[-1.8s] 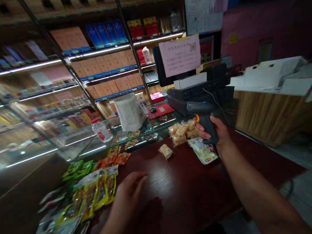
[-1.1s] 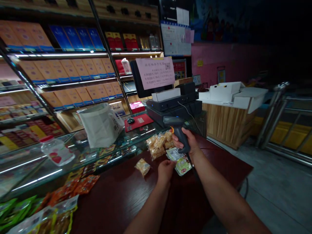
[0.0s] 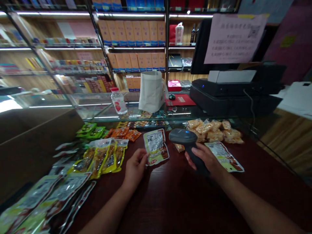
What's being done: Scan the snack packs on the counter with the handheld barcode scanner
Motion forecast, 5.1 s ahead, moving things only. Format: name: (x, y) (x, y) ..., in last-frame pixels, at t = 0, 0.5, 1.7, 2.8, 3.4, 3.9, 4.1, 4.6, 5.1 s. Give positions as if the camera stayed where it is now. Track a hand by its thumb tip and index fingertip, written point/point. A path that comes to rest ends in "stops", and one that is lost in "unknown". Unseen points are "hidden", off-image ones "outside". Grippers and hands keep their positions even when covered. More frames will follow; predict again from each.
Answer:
handheld barcode scanner: (189, 146) (185, 151) (190, 153) (207, 135) (228, 125) (225, 127) (216, 132) (191, 144) (189, 145)
green and silver snack pouch: (156, 147) (157, 147) (68, 176) (38, 189) stops
green and silver snack pouch: (224, 157) (224, 157) (224, 157) (224, 157) (223, 157) (224, 166) (202, 166) (162, 145) (163, 143)
left hand: (151, 153)/(149, 156) (151, 155)/(150, 158) (61, 181)/(55, 184) (74, 172)/(76, 169) (213, 156)/(210, 157) (211, 163)/(205, 165) (189, 164)/(181, 166) (156, 153)/(155, 156) (156, 155)/(156, 157)
right hand: (190, 148)/(187, 152) (185, 156)/(185, 164) (190, 154)/(188, 159) (211, 135)/(202, 138) (232, 123)/(220, 128) (230, 126)/(219, 131) (220, 130)/(213, 135) (192, 144)/(189, 149) (190, 146)/(186, 150)

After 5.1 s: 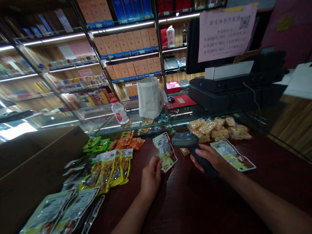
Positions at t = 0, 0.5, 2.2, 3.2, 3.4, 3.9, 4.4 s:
handheld barcode scanner: (193, 149) (193, 151) (226, 130) (236, 125) (226, 128) (209, 137) (194, 150)
green and silver snack pouch: (165, 151) (166, 153) (61, 216) stops
green and silver snack pouch: (233, 155) (233, 155) (233, 155) (230, 160) (214, 174) (184, 186) (156, 152)
right hand: (194, 150)/(191, 154) (194, 152)/(189, 156) (233, 130)/(218, 132) (242, 122)/(226, 126) (232, 126)/(220, 131) (214, 136)/(206, 141) (195, 150)/(192, 155)

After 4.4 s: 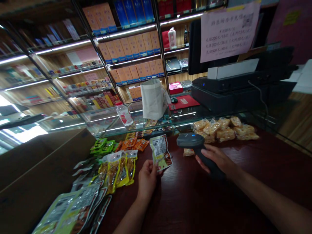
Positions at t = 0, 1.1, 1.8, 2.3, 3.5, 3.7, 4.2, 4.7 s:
handheld barcode scanner: (198, 150) (200, 155) (201, 154) (207, 145) (205, 141) (202, 143) (198, 148) (195, 152)
green and silver snack pouch: (160, 153) (159, 156) (48, 219) (66, 207) stops
small clear-wrapped pastry pack: (189, 152) (189, 152) (189, 152) (189, 152) (174, 154) (167, 156) (159, 152) (161, 152)
left hand: (160, 162)/(157, 166) (157, 164)/(155, 167) outside (105, 192)/(107, 185) (174, 155)/(170, 152) (166, 158)/(164, 154) (163, 159)/(154, 150) (161, 157)/(154, 154)
right hand: (200, 150)/(197, 155) (201, 156)/(197, 162) (202, 155)/(199, 162) (208, 142)/(201, 149) (208, 138)/(199, 143) (205, 140)/(197, 146) (200, 147)/(193, 151) (196, 151)/(192, 156)

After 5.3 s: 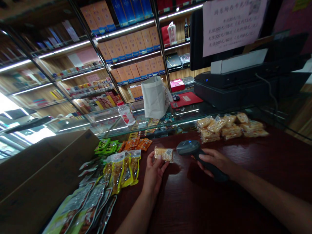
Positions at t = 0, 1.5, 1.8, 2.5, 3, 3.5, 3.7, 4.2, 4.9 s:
handheld barcode scanner: (197, 155) (194, 160) (194, 161) (196, 161) (198, 156) (198, 156) (200, 154) (205, 147) (220, 132)
small clear-wrapped pastry pack: (164, 154) (169, 157) (168, 157) (164, 154) (165, 154) (165, 154) (164, 154) (158, 144) (155, 141)
left hand: (162, 156)/(156, 152) (168, 157)/(165, 155) (167, 157)/(163, 154) (162, 155)/(155, 153) (163, 156)/(157, 154) (162, 156)/(157, 154) (160, 155)/(155, 154) (155, 140)/(153, 136) (162, 144)/(160, 136)
right hand: (198, 156)/(201, 165) (194, 163)/(197, 169) (194, 164)/(198, 169) (196, 163)/(200, 169) (198, 156)/(198, 164) (199, 157)/(197, 163) (201, 154)/(197, 160) (209, 143)/(198, 149) (226, 127)/(214, 135)

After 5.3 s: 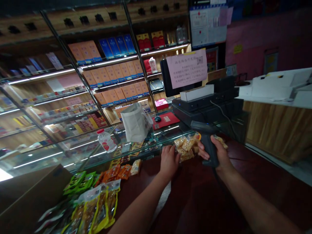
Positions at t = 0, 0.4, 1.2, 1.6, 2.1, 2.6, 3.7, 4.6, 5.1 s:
handheld barcode scanner: (206, 138) (210, 135) (200, 145) (184, 156) (162, 193) (162, 206) (174, 200) (210, 186) (197, 185)
small clear-wrapped pastry pack: (180, 143) (185, 141) (154, 169) (143, 178) (136, 181) (138, 182) (134, 164) stops
small clear-wrapped pastry pack: hidden hidden (181, 144) (181, 144) (181, 144) (181, 144) (181, 144) (181, 142) (154, 165)
left hand: (179, 154)/(177, 146) (191, 148)/(185, 143) (154, 173)/(151, 167) (139, 182)/(136, 176) (129, 186)/(128, 180) (130, 186)/(130, 179) (131, 162)/(130, 165) (181, 146)/(178, 142) (154, 169)/(149, 165)
right hand: (209, 136)/(202, 142) (213, 132)/(205, 138) (201, 141)/(195, 146) (185, 156)/(182, 161) (160, 198)/(165, 209) (157, 211)/(164, 222) (174, 201)/(176, 215) (213, 186)/(204, 187) (197, 183)/(190, 185)

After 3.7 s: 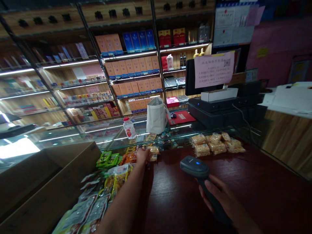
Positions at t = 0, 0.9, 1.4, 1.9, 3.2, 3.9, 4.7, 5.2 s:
handheld barcode scanner: (202, 179) (237, 173) (222, 171) (192, 174) (197, 178) (206, 182) (224, 166) (248, 171)
small clear-wrapped pastry pack: (198, 139) (198, 137) (175, 152) (157, 162) (163, 162) (165, 158) (162, 152) (162, 152)
left hand: (150, 148)/(149, 150) (198, 141)/(195, 137) (176, 156)/(169, 153) (155, 165)/(151, 163) (160, 164)/(154, 161) (166, 165)/(164, 160) (183, 156)/(184, 152) (196, 138)/(194, 139)
right hand: (203, 178)/(202, 191) (242, 171)/(229, 173) (224, 169)/(213, 171) (191, 175)/(192, 184) (196, 179)/(197, 189) (207, 182)/(206, 193) (226, 165)/(219, 172) (250, 169)/(238, 175)

